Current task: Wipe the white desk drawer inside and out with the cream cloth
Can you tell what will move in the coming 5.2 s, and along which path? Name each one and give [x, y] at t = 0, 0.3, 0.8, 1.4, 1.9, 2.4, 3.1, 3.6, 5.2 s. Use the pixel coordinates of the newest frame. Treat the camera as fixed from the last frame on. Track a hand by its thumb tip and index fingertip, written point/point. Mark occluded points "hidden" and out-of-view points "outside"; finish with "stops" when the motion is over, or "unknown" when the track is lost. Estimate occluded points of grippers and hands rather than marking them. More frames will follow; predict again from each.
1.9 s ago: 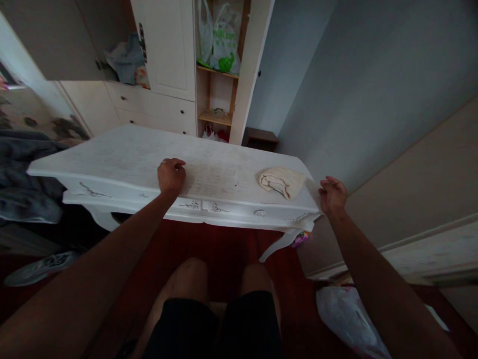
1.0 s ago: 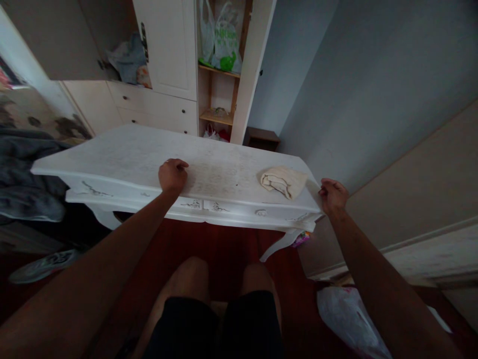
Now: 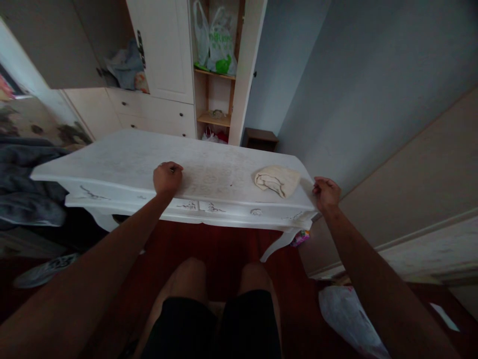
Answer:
white desk drawer: [255, 212] [255, 212] [255, 212] [255, 212] [255, 212] [256, 213] [257, 215] [259, 222] [260, 254]
left hand: [177, 170]/[183, 171] [176, 170]/[182, 171] [173, 171]/[177, 169] [245, 219]/[244, 220] [255, 210]/[261, 215] [254, 209]/[261, 216] [257, 211]/[260, 220] [262, 226]/[264, 237] [265, 286]/[273, 317]

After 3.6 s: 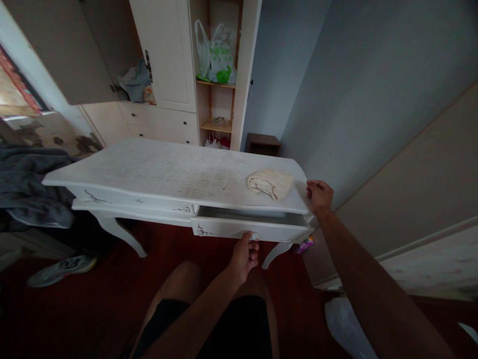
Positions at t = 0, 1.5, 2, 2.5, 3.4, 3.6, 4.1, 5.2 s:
white desk drawer: [252, 225] [252, 259] stops
left hand: [254, 229]/[256, 241] [255, 292]/[263, 325] [255, 301]/[263, 320] [272, 349]/[268, 341] [193, 177]/[196, 176] [189, 173]/[192, 173] [187, 171]/[190, 173] [185, 172]/[190, 173]

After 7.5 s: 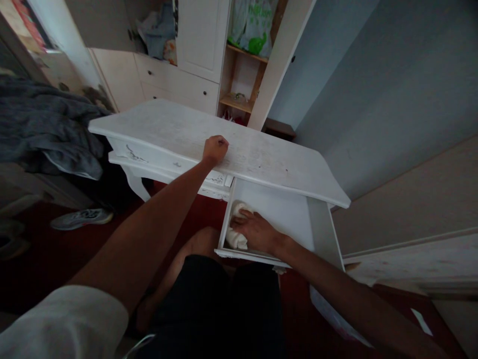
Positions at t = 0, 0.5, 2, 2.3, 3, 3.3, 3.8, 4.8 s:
cream cloth: [238, 225] [246, 228] [293, 214] [279, 213] [240, 212] [238, 227] [256, 234] [283, 222]
right hand: [245, 236]/[230, 228] [253, 238]/[237, 237] [299, 226]/[298, 210] unknown

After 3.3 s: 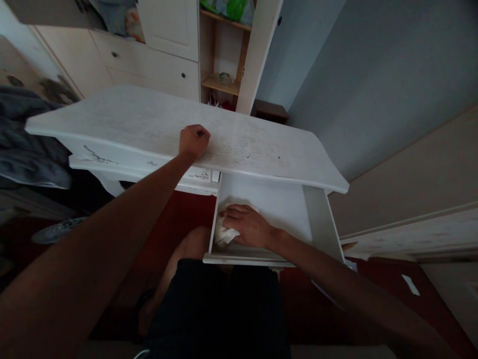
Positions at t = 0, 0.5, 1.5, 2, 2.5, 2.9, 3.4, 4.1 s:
cream cloth: [229, 227] [250, 231] [278, 215] [289, 208] [257, 201] [228, 200] [228, 237] [225, 204]
left hand: [205, 137]/[210, 137] [205, 137]/[210, 137] [206, 136]/[209, 137] [205, 136]/[210, 137] [205, 137]/[210, 137] [204, 138]/[211, 138] [205, 138]/[211, 139] [193, 165]/[200, 155]
right hand: [229, 237]/[221, 230] [254, 245]/[252, 248] unknown

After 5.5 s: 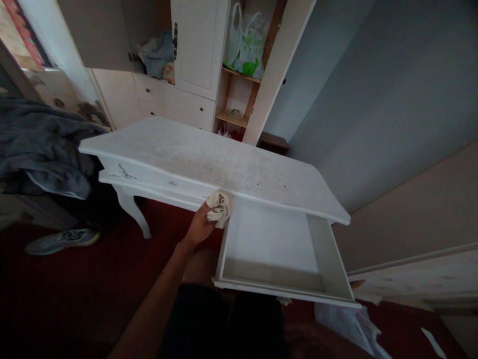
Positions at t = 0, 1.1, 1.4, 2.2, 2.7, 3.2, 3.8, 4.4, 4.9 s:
cream cloth: [220, 207] [205, 267] [209, 259] [216, 227] [220, 230] [306, 262] [401, 290] [388, 285] [350, 247]
left hand: [219, 217]/[223, 206] [204, 272]/[217, 270] [212, 264]/[220, 253] [216, 242]/[218, 230] [223, 242]/[220, 224] [304, 281]/[300, 256] [424, 315]/[392, 280] unknown

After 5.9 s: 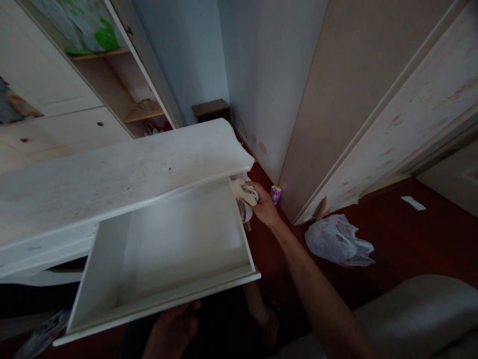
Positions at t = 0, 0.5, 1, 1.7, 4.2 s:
cream cloth: [245, 197] [265, 264] [253, 226] [260, 244] [242, 261]
white desk drawer: [166, 254] [166, 254] [166, 254] [166, 254] [160, 238]
left hand: [191, 303]/[187, 297] [190, 303]/[188, 294] [192, 302]/[189, 295] [195, 300]/[196, 304] [166, 263]/[193, 267]
right hand: [240, 197]/[240, 186] [263, 266]/[261, 258] [253, 220]/[246, 210] [266, 252]/[256, 241] [236, 245]/[261, 227]

